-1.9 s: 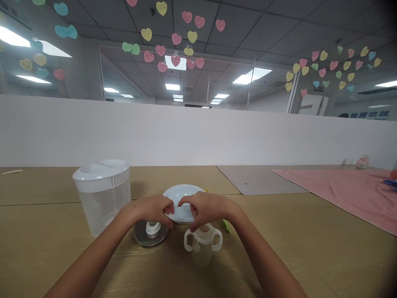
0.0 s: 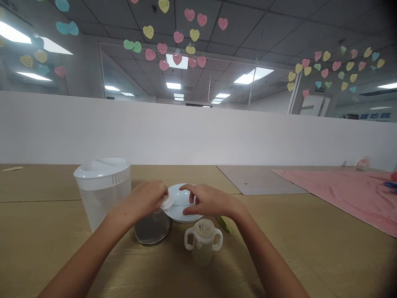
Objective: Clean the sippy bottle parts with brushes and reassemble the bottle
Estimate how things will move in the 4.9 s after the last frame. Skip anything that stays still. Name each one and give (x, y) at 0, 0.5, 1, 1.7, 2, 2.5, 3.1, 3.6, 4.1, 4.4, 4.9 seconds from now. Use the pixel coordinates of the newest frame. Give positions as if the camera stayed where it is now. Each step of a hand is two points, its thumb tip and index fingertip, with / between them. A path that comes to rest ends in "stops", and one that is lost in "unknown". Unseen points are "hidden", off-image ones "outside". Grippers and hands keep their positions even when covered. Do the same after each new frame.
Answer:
white bottle collar ring: (166, 202) (190, 191) (192, 189) (192, 187) (193, 187) (190, 182) (193, 186) (197, 183) (194, 216) (193, 219) (199, 221)
clear silicone nipple: hidden hidden hidden (189, 188) (190, 189) (182, 181) (187, 184) (192, 177) (192, 211) (192, 215) (199, 212)
left hand: (162, 197)/(163, 203) (186, 187)/(189, 189) (185, 189)/(190, 190) (183, 187)/(187, 192) (183, 187)/(186, 192) (189, 188)/(187, 179) (194, 207)/(185, 174) (195, 239)/(192, 205) (190, 250)/(189, 235) (189, 251)/(185, 240) (203, 252)/(207, 233)
right hand: (185, 215)/(180, 192) (181, 199)/(189, 192) (184, 204)/(182, 191) (187, 207)/(181, 191) (188, 208)/(183, 189) (184, 190)/(183, 183) (186, 194)/(194, 188) (189, 188)/(193, 184) (196, 231)/(187, 219) (198, 233)/(187, 222) (205, 232)/(194, 217)

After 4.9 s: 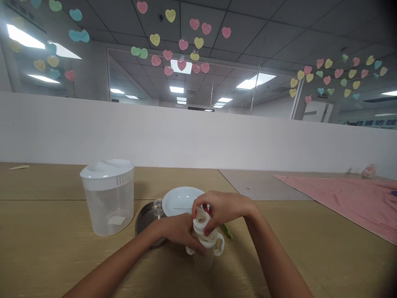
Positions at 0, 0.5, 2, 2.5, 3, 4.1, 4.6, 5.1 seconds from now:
white bottle collar ring: (202, 224) (197, 231) (198, 227) (196, 227) (196, 228) (197, 232) (199, 233) (200, 235)
sippy bottle with two handles: (205, 251) hidden (194, 246) (193, 246) (194, 245) (194, 248) stops
right hand: (207, 235)/(197, 220) (202, 236)/(190, 224) (203, 228)/(194, 217) (200, 227)/(194, 218) (190, 224)/(198, 216) (190, 227)/(191, 217) (194, 237)/(187, 214) (192, 230)/(199, 228)

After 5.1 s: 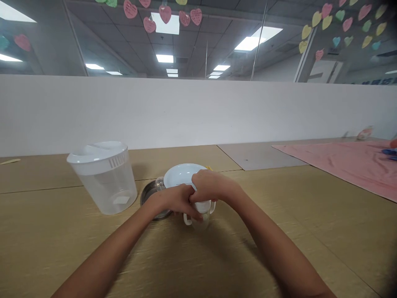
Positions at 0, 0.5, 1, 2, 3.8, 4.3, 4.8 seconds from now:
white bottle collar ring: (202, 205) (201, 202) (203, 197) (210, 147) hidden (235, 189) (211, 171)
clear silicone nipple: hidden hidden (203, 188) (217, 142) hidden (257, 217) (223, 176)
left hand: (201, 221)/(196, 208) (200, 221)/(193, 212) (200, 221)/(195, 211) (197, 168)/(193, 179) unknown
right hand: (195, 202)/(201, 199) (192, 197)/(204, 192) (211, 187)/(203, 191) (217, 136)/(213, 135) unknown

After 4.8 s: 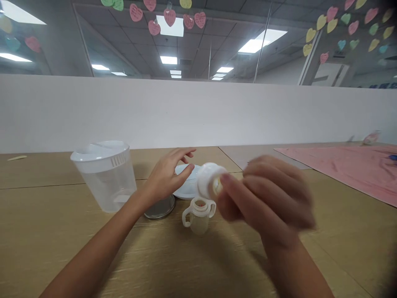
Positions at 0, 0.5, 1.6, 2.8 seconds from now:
white bottle collar ring: (209, 172) (197, 163) (193, 170) (185, 177)
clear silicone nipple: (222, 177) (208, 159) (204, 161) (199, 163)
left hand: (193, 166)/(195, 152) (204, 174)/(205, 158) (203, 177)/(198, 165) (191, 177)/(186, 168)

